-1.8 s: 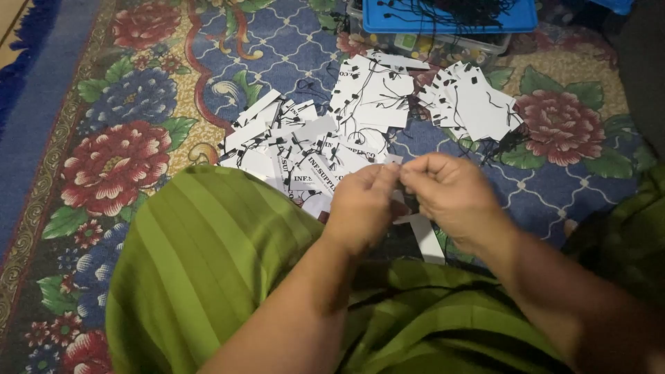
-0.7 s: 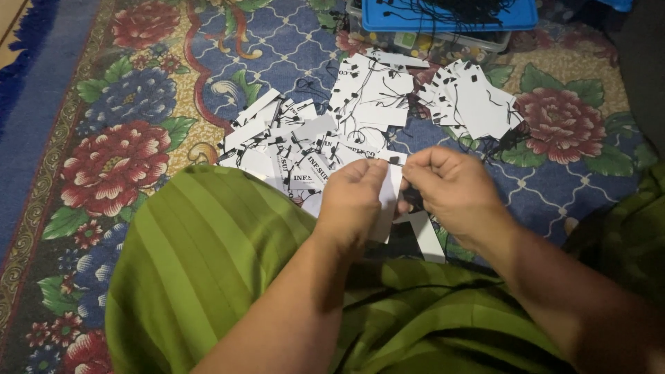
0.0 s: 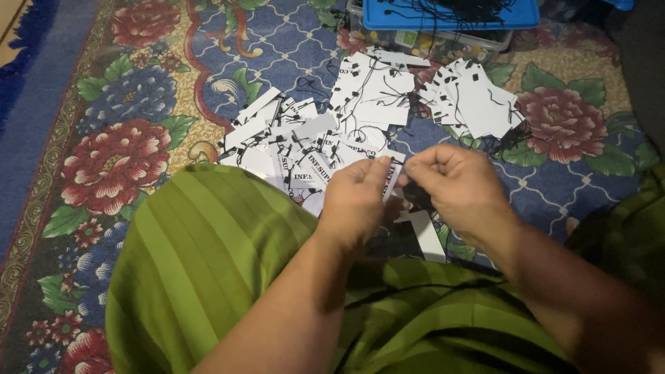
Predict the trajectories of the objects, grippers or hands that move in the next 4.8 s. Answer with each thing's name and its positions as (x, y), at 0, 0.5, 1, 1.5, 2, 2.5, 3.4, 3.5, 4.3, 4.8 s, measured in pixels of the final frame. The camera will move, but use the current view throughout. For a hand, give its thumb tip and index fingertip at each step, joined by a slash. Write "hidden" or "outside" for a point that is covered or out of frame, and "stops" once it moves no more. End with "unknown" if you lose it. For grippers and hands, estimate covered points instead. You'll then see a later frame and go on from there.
white hang tag with black string: (392, 183) (390, 185) (378, 213) (396, 192) (394, 225) (386, 226) (424, 230) (413, 207) (345, 148) (345, 148)
white hang tag with black string: (427, 236) (427, 236) (427, 236) (427, 236) (427, 236) (427, 236) (427, 236) (427, 236) (423, 212) (393, 207)
left hand: (384, 159)/(400, 178) (385, 154)/(396, 169) (369, 158)/(385, 176) (401, 193)/(402, 202) (406, 194)/(409, 200) (387, 176)/(391, 184) (395, 197)/(399, 201) (385, 185)/(389, 190) (411, 206)/(415, 195) (402, 191)/(395, 187)
right hand: (406, 165)/(403, 164) (403, 171)/(400, 167) (396, 181)/(394, 178) (415, 193)/(408, 189) (418, 185)/(404, 180) (398, 197)/(389, 194) (406, 182)/(404, 174) (411, 182)/(409, 176) (421, 164)/(425, 172) (428, 160)/(421, 162)

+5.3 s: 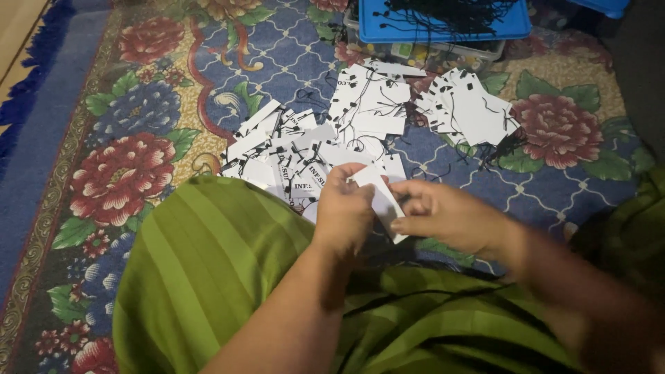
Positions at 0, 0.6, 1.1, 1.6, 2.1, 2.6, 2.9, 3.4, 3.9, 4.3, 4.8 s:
white hang tag with black string: (382, 203) (404, 194) (398, 195) (402, 208) (398, 209) (396, 196) (400, 200) (392, 212) (408, 195) (388, 197) hidden
left hand: (371, 184)/(364, 167) (408, 192)/(412, 193) (401, 190)/(408, 189) (415, 193)/(400, 178) (407, 180)/(410, 172) (411, 183)/(390, 176) (397, 165)/(401, 166) (403, 177)/(394, 177) (410, 181)/(408, 193) (396, 193)/(382, 190) (414, 225)/(405, 219)
right hand: (392, 231)/(385, 191) (438, 169)/(428, 183) (418, 182)/(413, 184) (411, 179)/(416, 185) (414, 181)/(416, 183) (415, 180)/(412, 182) (417, 171)/(415, 172) (417, 177)/(415, 180) (414, 186)/(419, 189) (406, 194)/(408, 198) (411, 212)/(410, 215)

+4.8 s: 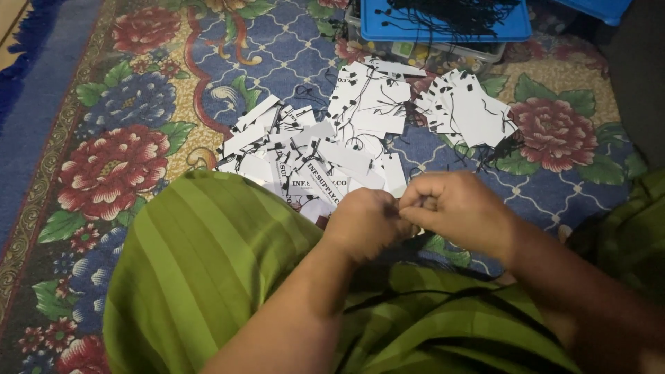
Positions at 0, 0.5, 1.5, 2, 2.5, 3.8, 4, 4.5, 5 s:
white hang tag with black string: hidden hidden (388, 198) (376, 210) (335, 176) (295, 183) stops
white hang tag with black string: hidden hidden hidden hidden hidden (426, 192) (450, 184) (470, 141) (470, 141)
white hang tag with black string: hidden hidden hidden hidden hidden hidden (387, 201) (407, 189) (407, 231)
left hand: (408, 226)/(398, 220) (422, 223)/(396, 217) (387, 185)/(385, 198) (383, 186)/(375, 192) (300, 162)/(254, 157) (391, 188)/(388, 188) (387, 186)/(391, 194) (393, 195)/(397, 188) (394, 195)/(392, 180)
right hand: (405, 213)/(404, 216) (400, 202)/(405, 200) (403, 192)/(401, 195) (392, 205)/(382, 206) (450, 164)/(448, 148) (416, 178)/(419, 173) (442, 156)/(454, 165) (410, 200)/(409, 199) (393, 219)/(394, 175)

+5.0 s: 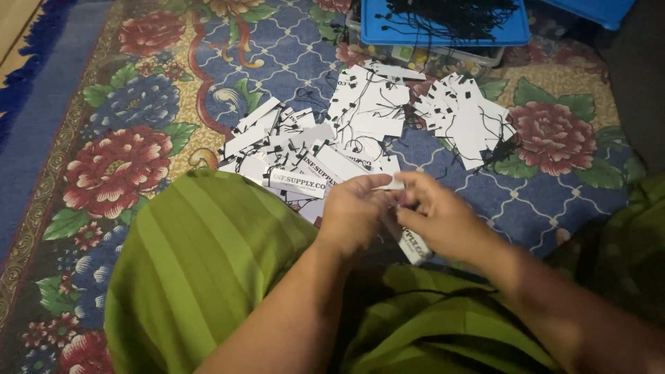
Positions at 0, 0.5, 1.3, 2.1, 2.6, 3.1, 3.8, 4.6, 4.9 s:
white hang tag with black string: (407, 231) (420, 225) (391, 233) (409, 206) (400, 224) (398, 226) (394, 220) (383, 222) (386, 223)
left hand: (395, 195)/(393, 181) (393, 211)/(392, 193) (396, 199)/(388, 193) (386, 154)/(399, 181) (391, 188)/(390, 187) (400, 180)/(402, 194) (389, 176)/(392, 201) (378, 176)/(380, 181) (387, 174)/(392, 196)
right hand: (394, 219)/(395, 176) (413, 204)/(413, 207) (410, 198)/(408, 205) (403, 186)/(398, 185) (402, 191)/(400, 196) (397, 194)/(392, 198) (397, 194)/(389, 196) (398, 186)/(392, 189) (394, 196)/(387, 195)

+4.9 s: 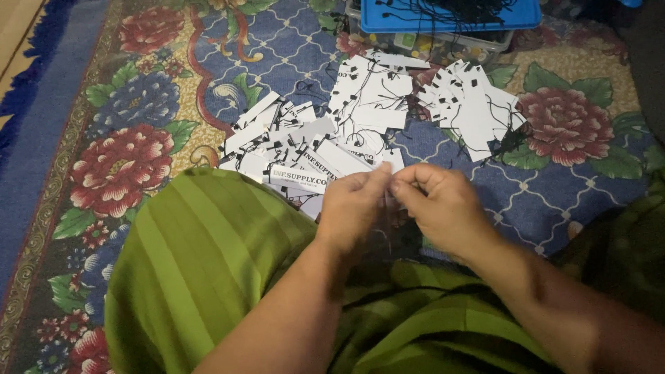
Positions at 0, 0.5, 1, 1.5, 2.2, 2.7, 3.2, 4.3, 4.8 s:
white hang tag with black string: (388, 218) (383, 215) (381, 217) (380, 215) (378, 213) (396, 208) (409, 234) (394, 198) (424, 211)
left hand: (387, 167)/(394, 189) (384, 171)/(386, 177) (393, 177)/(397, 197) (410, 168)/(416, 192) (372, 175)/(383, 195) (396, 206)/(399, 203) (380, 184)/(386, 187) (392, 183)/(394, 182) (400, 199)/(408, 195)
right hand: (395, 189)/(388, 189) (406, 189)/(400, 188) (407, 191)/(398, 195) (390, 192)/(384, 194) (394, 200)/(392, 199) (409, 194)/(405, 195) (390, 208)/(390, 201) (398, 188)/(403, 196) (428, 172)/(425, 178)

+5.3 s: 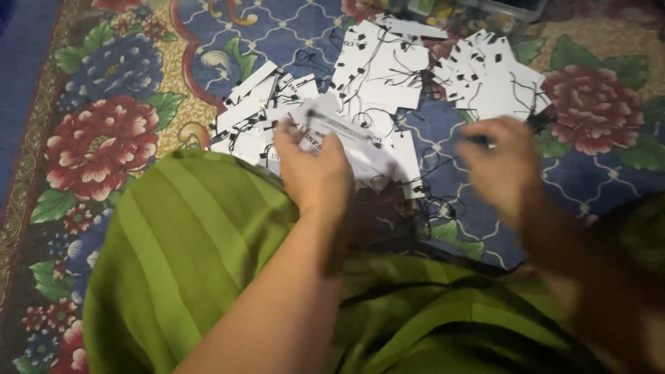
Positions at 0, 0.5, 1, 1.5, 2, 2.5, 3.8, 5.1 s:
white hang tag with black string: (492, 102) (498, 126) (380, 161) (413, 162) (404, 186) (422, 166) (405, 184) (405, 197)
white hang tag with black string: (348, 137) (346, 121) stops
left hand: (330, 137)/(287, 120) (385, 152)/(379, 141) (369, 142)/(362, 124) (404, 171)/(408, 150) (398, 165)/(396, 151) (439, 146)/(425, 151) (401, 146)/(413, 155) (414, 144)/(416, 156)
right hand: (459, 151)/(466, 137) (479, 164)/(474, 156) (422, 187)/(414, 170) (430, 178)/(425, 133) (436, 160)/(426, 155) (418, 167)/(415, 157) (420, 158)/(417, 160) (416, 160)/(419, 161)

